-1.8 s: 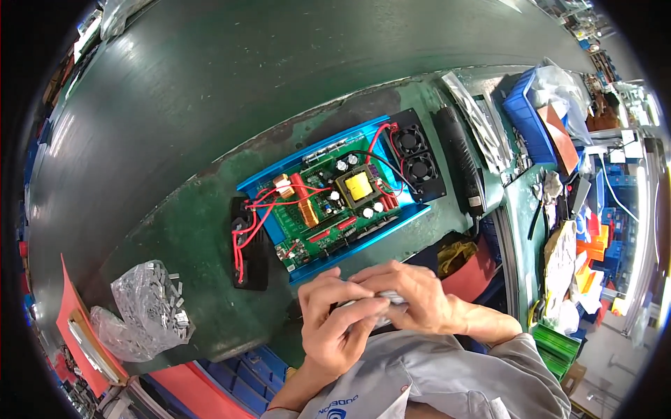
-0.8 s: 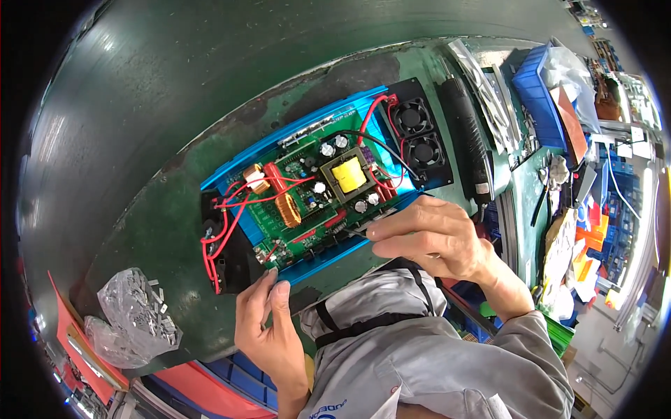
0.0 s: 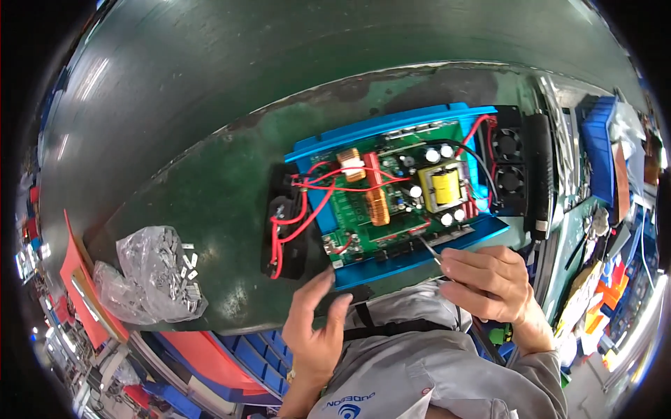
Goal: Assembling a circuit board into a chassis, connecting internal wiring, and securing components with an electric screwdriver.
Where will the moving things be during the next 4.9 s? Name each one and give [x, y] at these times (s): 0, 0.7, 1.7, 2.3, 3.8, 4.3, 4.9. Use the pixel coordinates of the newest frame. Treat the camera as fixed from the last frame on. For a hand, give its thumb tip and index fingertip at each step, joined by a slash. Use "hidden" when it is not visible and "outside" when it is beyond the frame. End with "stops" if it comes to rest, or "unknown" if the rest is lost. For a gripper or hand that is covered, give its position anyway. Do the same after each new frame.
metal tweezers: [434, 255] [379, 303] [241, 274] [241, 274] hidden [280, 285] [409, 281]
small metal clamp piece: hidden hidden hidden [194, 296] hidden hidden [471, 286]
left hand: [336, 296]/[325, 279] [329, 313]/[310, 301] [185, 253]/[173, 241] [204, 277]/[191, 265] [191, 300]/[193, 285] [267, 298]/[265, 279] [431, 292]/[424, 269]
right hand: [448, 287]/[446, 290] [400, 325]/[383, 326] [535, 258]/[544, 247] [520, 251]/[527, 238] [177, 246]/[178, 236] [400, 308]/[398, 300] [479, 287]/[480, 277]

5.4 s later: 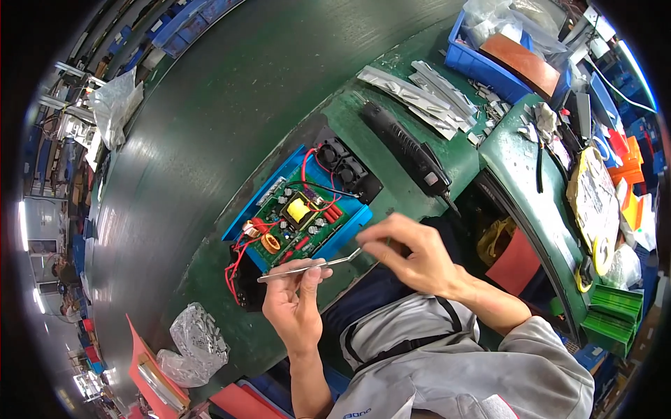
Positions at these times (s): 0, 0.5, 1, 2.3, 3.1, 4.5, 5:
metal tweezers: [302, 269] [272, 270] [272, 255] [294, 266] [307, 275] [342, 286] [322, 293]
black electric screwdriver: [407, 149] [415, 182] [385, 283] [393, 295] [406, 292] [398, 304] [437, 279]
left hand: [310, 268]/[305, 260] [285, 261]/[281, 258] [288, 246]/[282, 241] [305, 254]/[300, 249] [319, 256]/[306, 251] [328, 267]/[326, 244] [322, 268]/[311, 254]
right hand: [370, 252]/[364, 240] [431, 215]/[442, 174] [401, 314]/[403, 287] [418, 289]/[402, 319] [430, 280]/[400, 324] [424, 296]/[394, 324] [455, 282]/[432, 296]

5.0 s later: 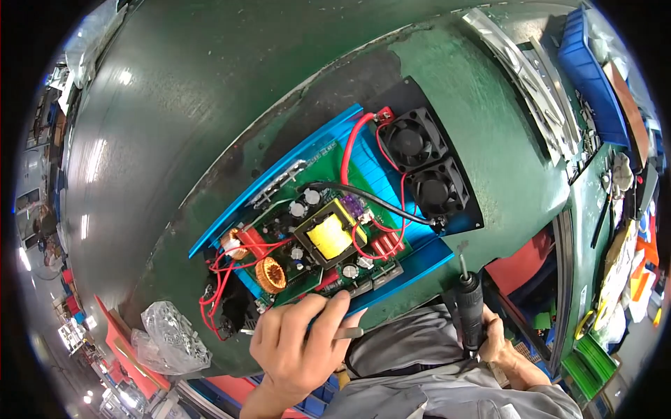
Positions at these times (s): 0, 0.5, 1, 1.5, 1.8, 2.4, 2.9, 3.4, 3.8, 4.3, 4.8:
metal tweezers: [342, 333] [287, 339] [248, 340] [219, 339] stops
black electric screwdriver: [470, 312] [459, 298] [467, 278] [478, 273] [448, 277] [443, 283] [438, 310] [401, 317] [395, 317] [401, 333] [414, 335]
left hand: [350, 311]/[338, 295] [365, 313]/[365, 305] [220, 343]/[213, 343] [185, 321]/[175, 314] [183, 314]/[179, 304] [181, 327]/[172, 303] [298, 289]/[300, 281] [311, 268]/[316, 256] [313, 267]/[320, 257] [315, 275]/[321, 268] [325, 307]/[341, 287]
right hand: [490, 325]/[452, 316] [483, 310]/[455, 307] [492, 288]/[455, 295] [497, 285]/[462, 279] [461, 292]/[441, 299] [465, 294]/[436, 294] [464, 324]/[438, 315] [433, 339]/[420, 318] [425, 341]/[418, 316] [433, 330]/[401, 353] [453, 328]/[399, 350]

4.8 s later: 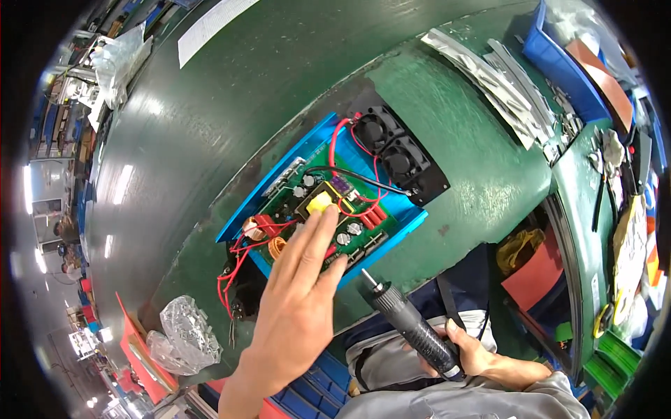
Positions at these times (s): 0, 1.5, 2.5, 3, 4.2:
black electric screwdriver: [416, 330] [475, 291] [470, 301] [470, 279] hidden
printed white paper sheet: [213, 25] [192, 45] [162, 71] outside [359, 225]
left hand: [322, 284]/[336, 266] [244, 25]/[207, 29] [176, 62]/[171, 53] [203, 17]/[207, 6] [178, 64]/[175, 39]
right hand: [453, 318]/[403, 349] [477, 315]/[473, 293] [462, 321]/[462, 304] [466, 303]/[463, 299] [520, 235]/[489, 191]

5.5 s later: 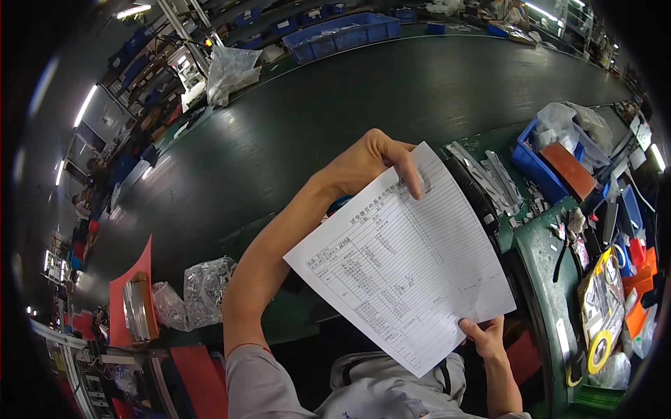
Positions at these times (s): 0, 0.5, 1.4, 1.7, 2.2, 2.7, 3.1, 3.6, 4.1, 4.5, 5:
printed white paper sheet: [404, 262] [401, 264] [398, 260] [398, 260] [396, 258] [395, 253] [393, 254] [559, 202] [568, 149] [601, 151] [565, 159]
left hand: [410, 198]/[418, 188] [407, 201]/[414, 195] [401, 199]/[409, 191] [402, 199]/[409, 190] [398, 199]/[406, 191] [402, 190]/[409, 185] [373, 155]/[380, 137] [303, 201]/[306, 191] [310, 202]/[314, 196] [319, 204]/[324, 198] [380, 282]/[396, 271]
right hand: [458, 321]/[461, 307] [457, 321]/[458, 311] [455, 314]/[457, 310] [456, 313]/[456, 311] [454, 311]/[453, 309] [454, 307]/[453, 308] [451, 307]/[450, 306] [567, 235]/[565, 235] [589, 216]/[588, 209] [612, 200]/[610, 192] [606, 240]/[604, 233]

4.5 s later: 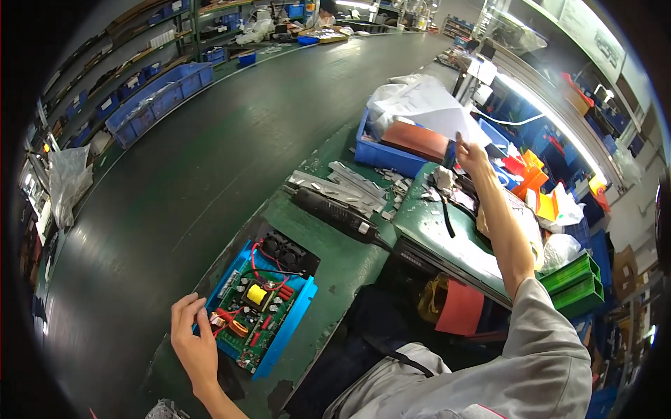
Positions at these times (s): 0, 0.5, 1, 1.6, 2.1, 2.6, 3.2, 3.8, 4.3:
black electric screwdriver: [335, 215] [335, 215] [335, 215] [335, 215] [335, 215] [335, 215] [335, 215] [359, 306] [319, 357]
printed white paper sheet: [435, 109] [406, 128] stops
left hand: [199, 313]/[199, 304] [308, 355]/[315, 338] outside/[336, 413] [287, 382]/[267, 379] [397, 320]/[401, 299] outside outside [191, 345]/[192, 341] [232, 323]/[229, 314]
right hand: [459, 139]/[454, 134] [471, 172]/[464, 167] [385, 257]/[377, 243] [313, 278]/[302, 273] [321, 274]/[306, 267] [383, 223]/[379, 213] [353, 225]/[356, 203] [384, 343]/[374, 328] [346, 368]/[340, 358]

